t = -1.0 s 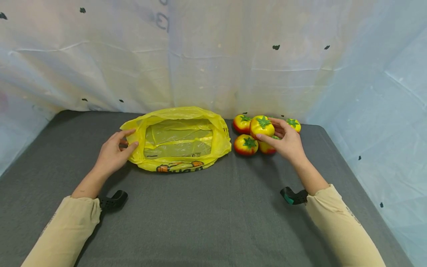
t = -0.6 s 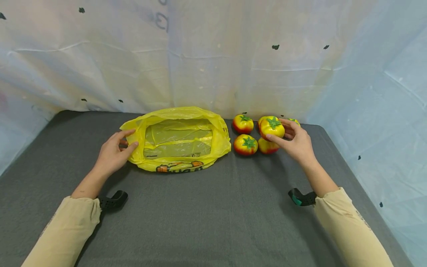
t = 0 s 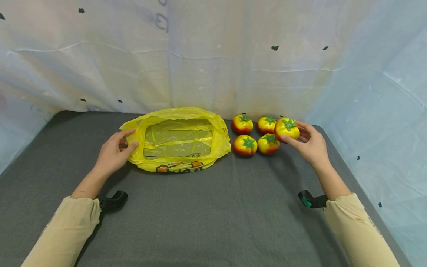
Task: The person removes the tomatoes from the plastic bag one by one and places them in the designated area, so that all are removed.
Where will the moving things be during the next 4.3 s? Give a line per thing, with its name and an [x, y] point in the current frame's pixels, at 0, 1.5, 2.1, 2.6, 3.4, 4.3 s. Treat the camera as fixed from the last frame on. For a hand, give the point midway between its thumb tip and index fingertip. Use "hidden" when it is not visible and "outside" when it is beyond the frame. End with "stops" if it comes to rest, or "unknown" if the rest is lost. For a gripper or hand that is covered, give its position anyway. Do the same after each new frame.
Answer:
red and yellow tomato: [287, 130] [295, 145] stops
right hand: [287, 128] [295, 143] [294, 145] [295, 143] [295, 134] unknown

